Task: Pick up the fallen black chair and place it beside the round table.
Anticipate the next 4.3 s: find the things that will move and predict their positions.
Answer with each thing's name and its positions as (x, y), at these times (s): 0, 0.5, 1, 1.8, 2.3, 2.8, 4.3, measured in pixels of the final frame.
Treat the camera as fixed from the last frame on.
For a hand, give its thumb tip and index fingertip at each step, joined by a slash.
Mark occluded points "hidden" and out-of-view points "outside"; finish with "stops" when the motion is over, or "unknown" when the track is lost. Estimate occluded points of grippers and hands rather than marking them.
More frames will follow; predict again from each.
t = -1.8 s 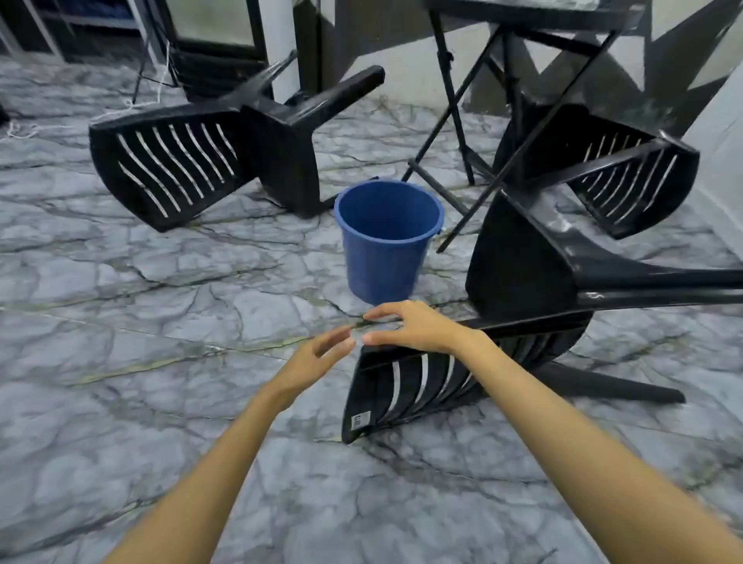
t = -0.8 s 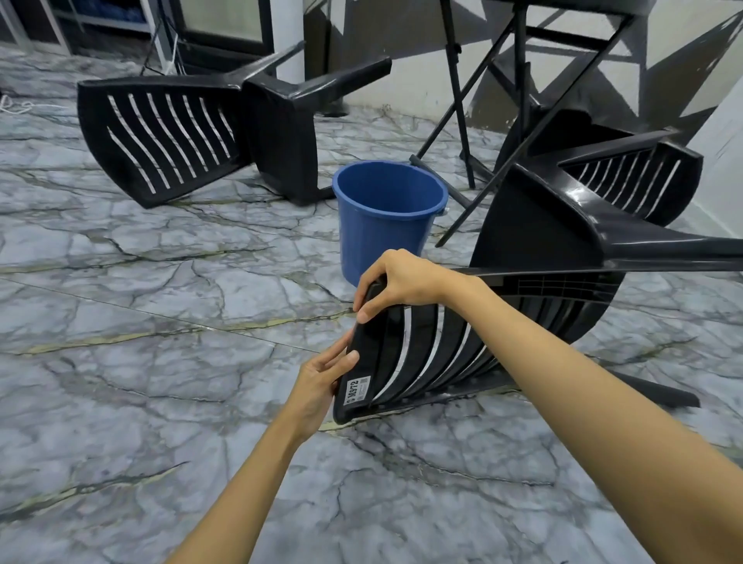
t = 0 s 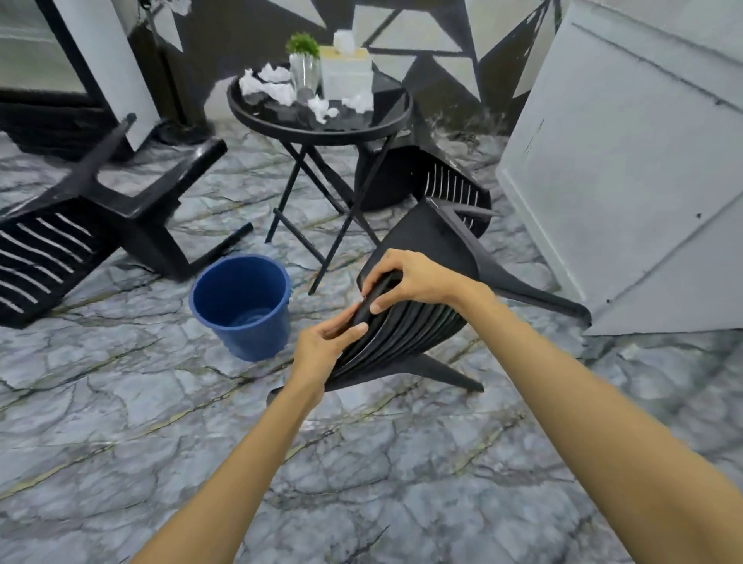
black plastic chair: (430, 312) (516, 256) (571, 226) (630, 218) (625, 232) (586, 235) (516, 267)
left hand: (366, 328)/(358, 303) (530, 232)/(518, 202) (612, 210)/(611, 183) (705, 168)/(659, 173) (714, 169)/(656, 179) (644, 203)/(643, 193) (584, 205)/(581, 187)
right hand: (368, 308)/(362, 292) (533, 211)/(527, 196) (656, 161)/(637, 153) outside outside outside/(729, 139) (729, 151)/(674, 159)

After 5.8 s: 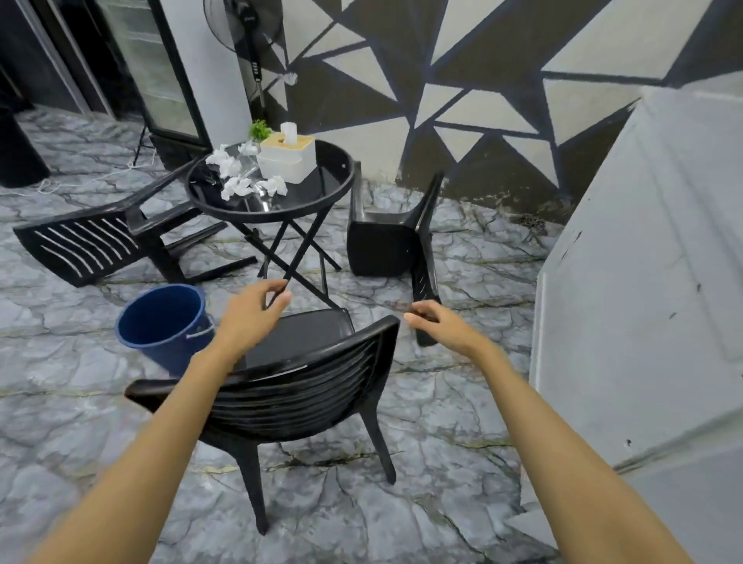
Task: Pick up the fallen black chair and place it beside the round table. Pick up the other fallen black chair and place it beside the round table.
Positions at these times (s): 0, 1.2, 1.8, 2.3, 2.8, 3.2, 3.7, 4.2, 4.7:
black plastic chair: (401, 244) (401, 244) (401, 244) (401, 244) (401, 244) (401, 244) (401, 244) (404, 285) (405, 248)
left hand: (290, 291)/(288, 281) (461, 217)/(444, 227) (434, 191)/(419, 205) (419, 180)/(408, 195) (454, 209)/(448, 226) (476, 229)/(473, 245) (454, 296)/(447, 303) (450, 309)/(434, 322) (453, 273)/(446, 273)
right hand: (403, 313)/(408, 304) (478, 217)/(483, 221) (444, 186)/(442, 191) (426, 180)/(416, 184) (454, 202)/(438, 209) (471, 223)/(456, 231) (450, 293)/(436, 300) (449, 306)/(443, 308) (454, 260)/(450, 263)

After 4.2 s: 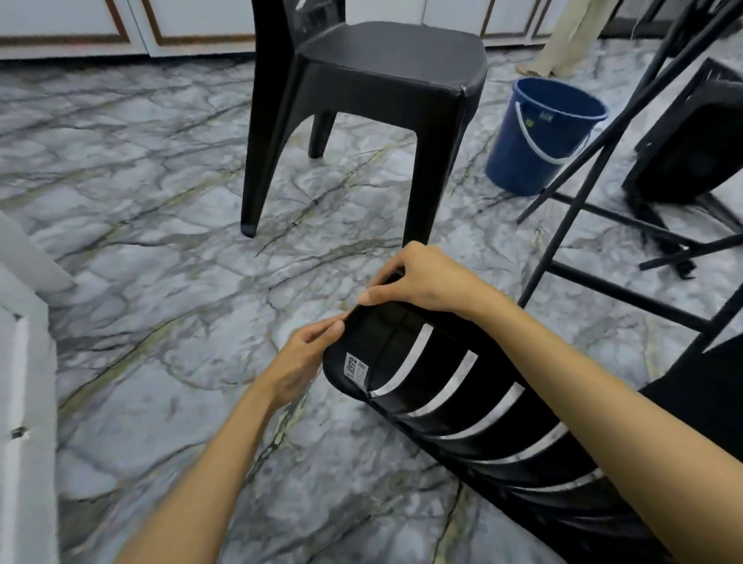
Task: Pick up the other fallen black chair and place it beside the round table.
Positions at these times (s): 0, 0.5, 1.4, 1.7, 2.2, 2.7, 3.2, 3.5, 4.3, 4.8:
black plastic chair: (557, 454) outside hidden hidden hidden hidden hidden hidden hidden hidden
left hand: (352, 327)/(361, 313) (447, 273)/(461, 256) unknown
right hand: (352, 297)/(364, 296) (505, 231)/(488, 213) unknown

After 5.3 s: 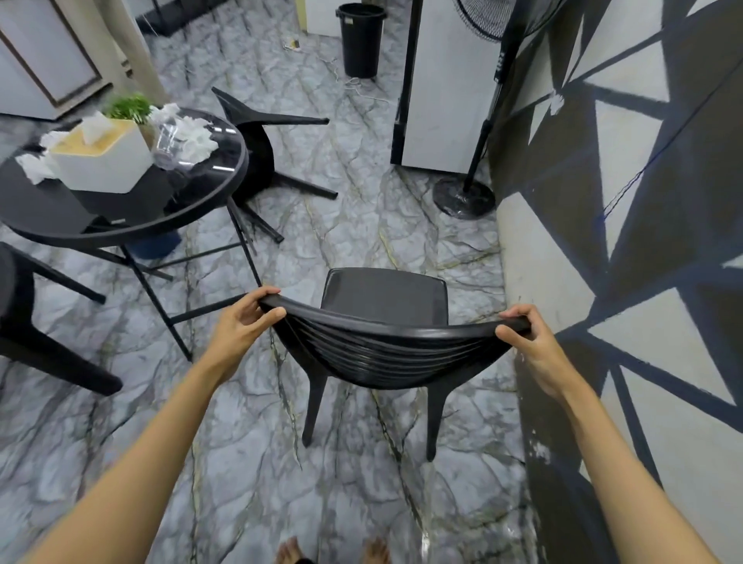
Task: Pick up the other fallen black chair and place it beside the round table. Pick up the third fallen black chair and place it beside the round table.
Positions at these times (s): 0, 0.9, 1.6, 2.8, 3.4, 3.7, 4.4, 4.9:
black plastic chair: (381, 343) (376, 322) stops
left hand: (283, 310)/(286, 293) (270, 307)/(268, 285) outside outside outside outside outside outside
right hand: (496, 328)/(503, 321) (469, 292)/(467, 290) outside outside outside outside outside outside

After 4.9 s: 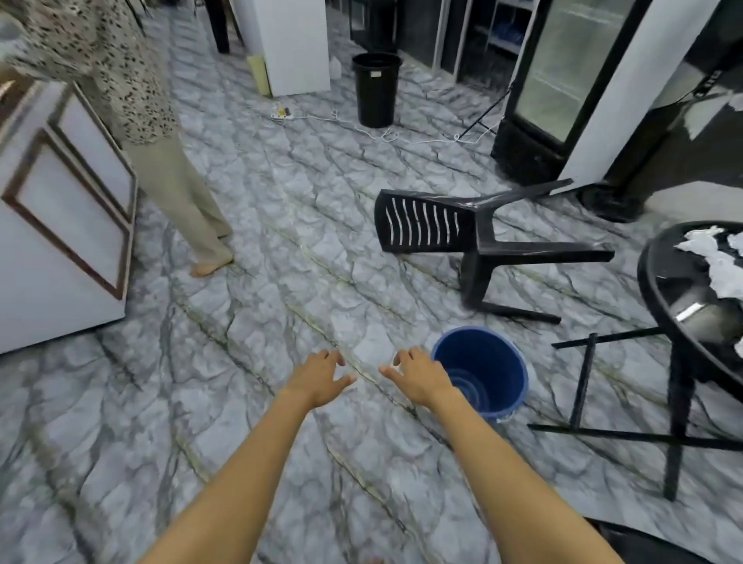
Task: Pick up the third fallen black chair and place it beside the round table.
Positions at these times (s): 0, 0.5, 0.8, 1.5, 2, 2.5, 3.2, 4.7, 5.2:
black plastic chair: (476, 238) (476, 238) (476, 238) (476, 238) (476, 238) (476, 238) (476, 238) (495, 204) (530, 188)
left hand: (355, 374)/(341, 363) (344, 237)/(339, 235) (355, 195)/(353, 195) (393, 130)/(394, 133) (395, 123)/(402, 128) (392, 139)/(400, 145) (374, 182)/(381, 194) (443, 102)/(446, 107) (512, 53)/(523, 68)
right hand: (382, 366)/(397, 363) (369, 238)/(382, 249) (373, 200)/(385, 213) (405, 137)/(413, 152) (402, 132)/(404, 148) (389, 146)/(387, 160) (376, 188)/(381, 198) (430, 95)/(439, 111) (501, 49)/(512, 71)

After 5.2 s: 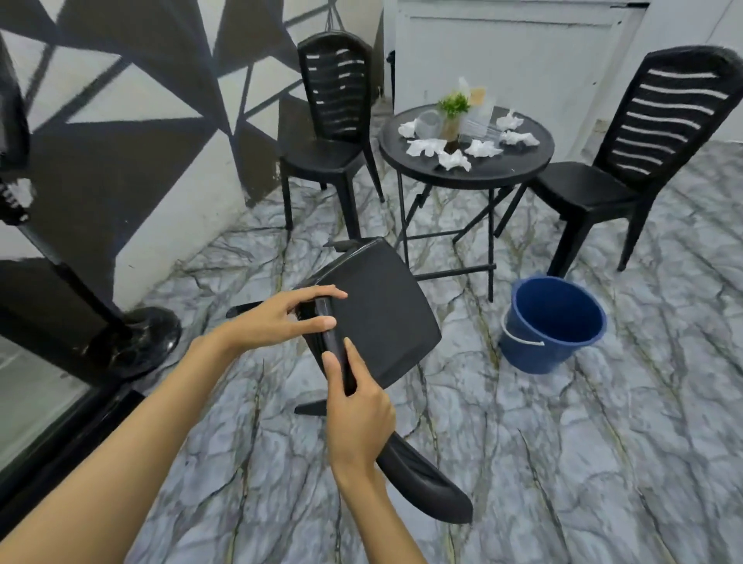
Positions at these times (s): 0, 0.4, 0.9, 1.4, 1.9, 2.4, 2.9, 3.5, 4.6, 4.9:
black plastic chair: (366, 331) (349, 304) (320, 292) (298, 283) (280, 272) (280, 274) (282, 276) (304, 295) (376, 296) (380, 300)
left hand: (340, 321)/(353, 297) (257, 241)/(283, 233) (202, 194)/(231, 196) (157, 161)/(198, 167) (150, 158)/(167, 154) (151, 175)/(157, 166) (147, 167)/(152, 165) (166, 188)/(176, 184) (269, 192)/(278, 193) (282, 208)/(282, 197)
right hand: (329, 360)/(342, 333) (257, 269)/(279, 275) (205, 234)/(219, 225) (224, 268)/(250, 264) (224, 242)/(241, 234) (212, 208)/(235, 211) (231, 192)/(273, 206) (266, 234)/(308, 248) (399, 245)/(423, 250) (401, 242)/(420, 248)

